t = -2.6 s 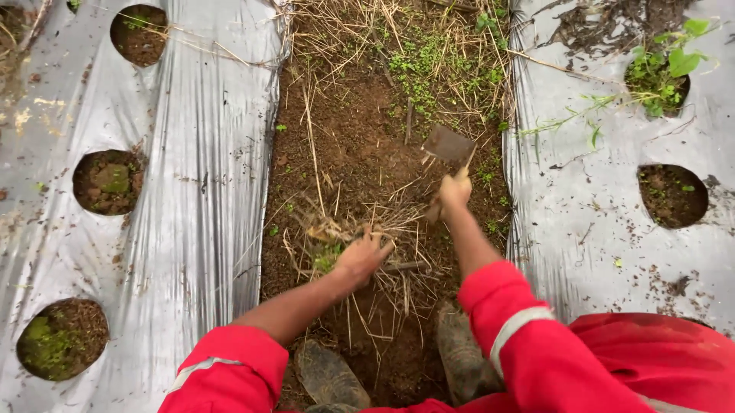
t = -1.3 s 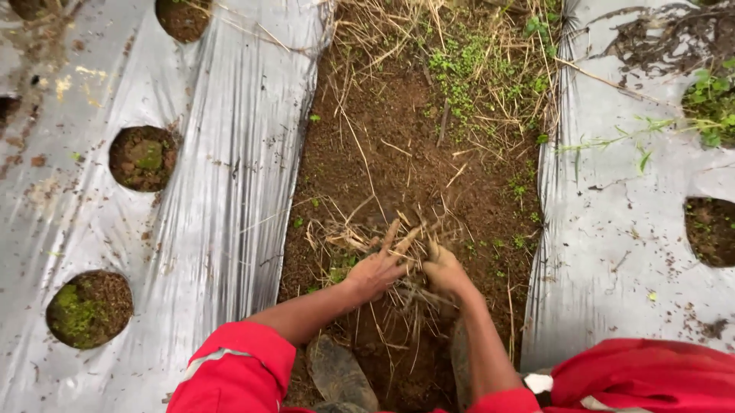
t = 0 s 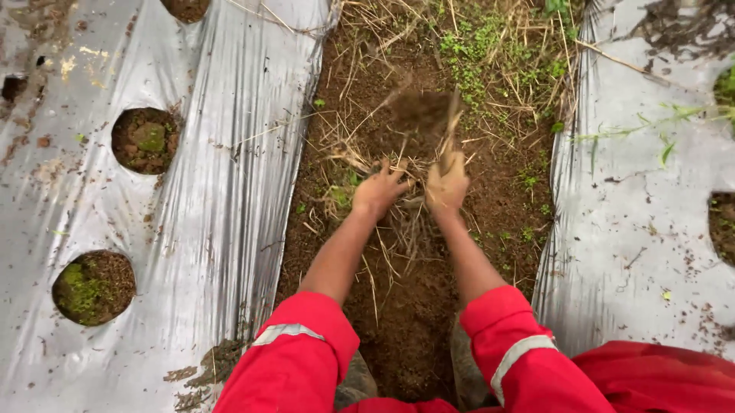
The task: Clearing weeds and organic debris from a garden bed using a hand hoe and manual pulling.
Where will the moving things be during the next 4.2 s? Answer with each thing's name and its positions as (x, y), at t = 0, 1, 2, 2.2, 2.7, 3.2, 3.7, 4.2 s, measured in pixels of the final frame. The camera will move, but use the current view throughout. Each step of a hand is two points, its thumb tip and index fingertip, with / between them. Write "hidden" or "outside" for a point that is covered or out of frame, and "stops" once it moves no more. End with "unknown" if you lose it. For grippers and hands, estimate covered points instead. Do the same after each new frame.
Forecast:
hand hoe with wooden handle: (446, 143) (350, 151) (427, 98) (424, 139) (456, 208) (461, 221) (458, 243) (529, 249)
bundle of dry stalks and weeds: (373, 189) (391, 231) (391, 220) (386, 222) (404, 219) (413, 215) (412, 225) (503, 212)
left hand: (370, 197)/(412, 182) (408, 232)/(427, 210) (407, 238)/(435, 218) (401, 241)/(431, 217) (397, 239)/(442, 227) (401, 217)/(453, 221) (405, 233)/(444, 235) (473, 194)/(537, 251)
right hand: (430, 166)/(439, 159) (373, 182)/(363, 174) (422, 118)/(425, 116) (426, 165)/(429, 163) (438, 230)/(447, 227) (448, 236)/(457, 224) (443, 255)/(452, 244) (507, 264)/(507, 258)

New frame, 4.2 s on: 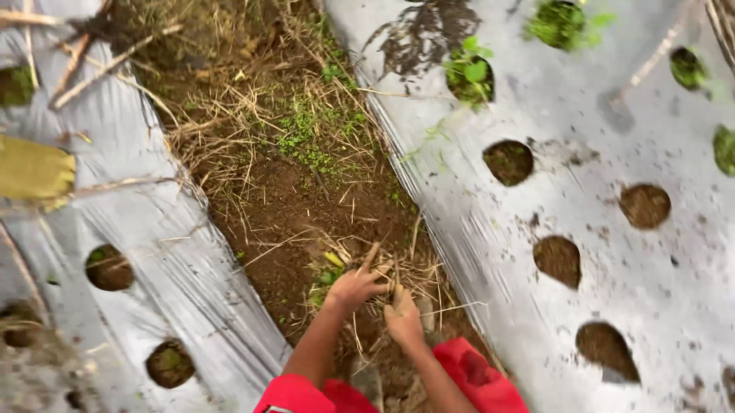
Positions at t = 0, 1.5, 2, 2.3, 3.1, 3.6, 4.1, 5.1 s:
hand hoe with wooden handle: (397, 288) outside outside outside outside outside outside outside
bundle of dry stalks and weeds: (373, 279) outside outside outside outside outside outside outside
left hand: (353, 284)/(401, 287) outside outside outside outside outside outside outside
right hand: (390, 308)/(391, 300) outside outside outside outside outside outside outside

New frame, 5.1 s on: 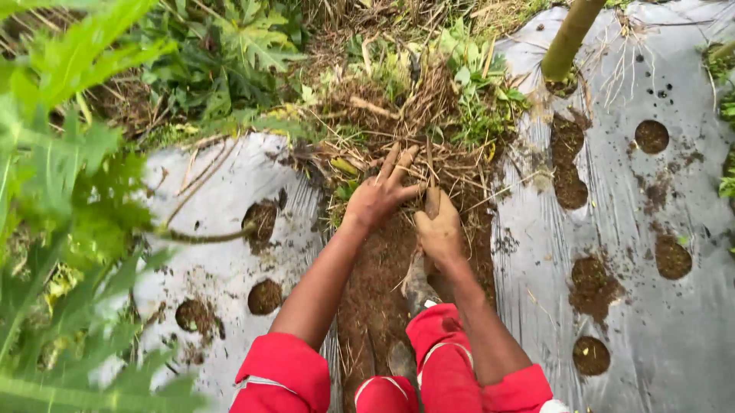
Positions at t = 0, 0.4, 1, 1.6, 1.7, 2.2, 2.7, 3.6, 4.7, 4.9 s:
hand hoe with wooden handle: (432, 186) (464, 61) (550, 16) (595, 194) (612, 246) outside outside outside outside outside
bundle of dry stalks and weeds: (402, 170) (428, 91) (423, 81) (423, 105) (423, 105) (423, 105) (423, 105) hidden hidden hidden
left hand: (379, 195)/(425, 186) (408, 101)/(451, 87) (444, 98)/(440, 67) (641, 133)/(627, 123) (669, 195)/(656, 183) outside outside outside outside outside
right hand: (422, 214)/(420, 201) (452, 96)/(452, 90) (506, 49)/(518, 44) (529, 197)/(544, 201) (529, 239)/(544, 247) outside outside outside outside outside

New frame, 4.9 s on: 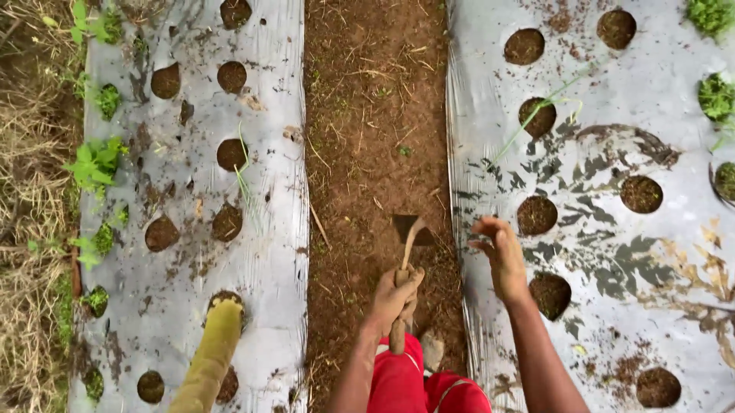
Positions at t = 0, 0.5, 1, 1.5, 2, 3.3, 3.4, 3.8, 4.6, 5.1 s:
hand hoe with wooden handle: (405, 262) (401, 105) outside outside outside outside outside outside outside outside
left hand: (420, 276)/(417, 283) (405, 119)/(397, 126) outside outside outside outside outside outside outside outside
right hand: (500, 230)/(481, 218) (432, 56)/(439, 82) outside outside outside outside outside outside outside outside

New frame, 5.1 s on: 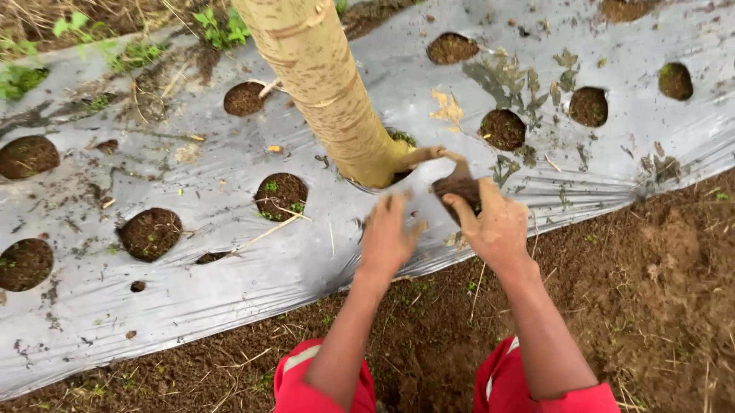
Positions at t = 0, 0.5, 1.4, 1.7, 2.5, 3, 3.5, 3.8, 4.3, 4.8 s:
hand hoe with wooden handle: (446, 158) (459, 136) (432, 193) (468, 142) (431, 161) (433, 160) (433, 170) (416, 180) (420, 177) (443, 167)
left hand: (425, 229)/(412, 197) (456, 307)/(448, 284) (455, 291)/(442, 273) (449, 256)/(438, 239) (439, 289)/(426, 271) (440, 289)/(426, 273) (423, 194)/(430, 180) (421, 195)/(418, 183) (425, 197)/(426, 187) (463, 202)/(452, 188)
right hand: (441, 199)/(465, 201) (453, 182)/(478, 187) (432, 219)/(452, 213) (464, 191)/(480, 194) (421, 201)/(443, 193) (425, 206)/(443, 202) (435, 213)/(451, 207) (456, 187)/(474, 180) (448, 194)/(462, 175) (446, 183)/(465, 182)

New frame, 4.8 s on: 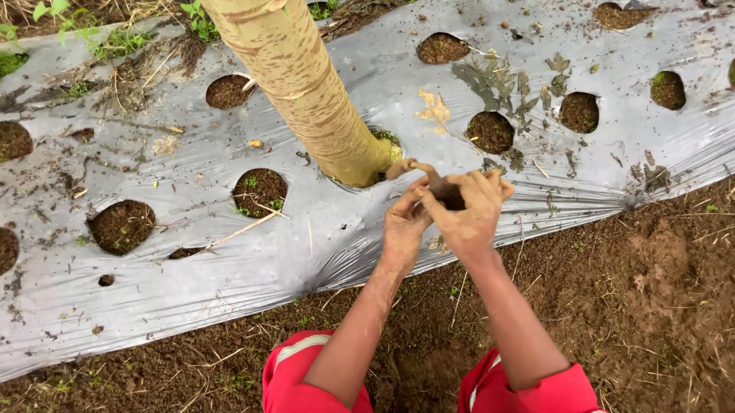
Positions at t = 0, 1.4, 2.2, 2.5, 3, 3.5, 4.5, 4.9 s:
hand hoe with wooden handle: (420, 169) (442, 127) (417, 160) (463, 125) (473, 122) (478, 122) (440, 153) (427, 160)
left hand: (441, 205)/(431, 190) (412, 209)/(413, 213) (413, 210)/(416, 215) (413, 210)/(415, 217) (413, 211)/(415, 216) (414, 210)/(414, 217) (418, 212)/(419, 221) (423, 216)/(426, 223)
right hand: (422, 185)/(442, 184) (459, 170)/(461, 190) (431, 163)/(433, 186) (489, 166)/(483, 190) (502, 160)/(498, 197) (514, 158)/(497, 188) (463, 155)/(466, 188) (440, 162)/(446, 186)

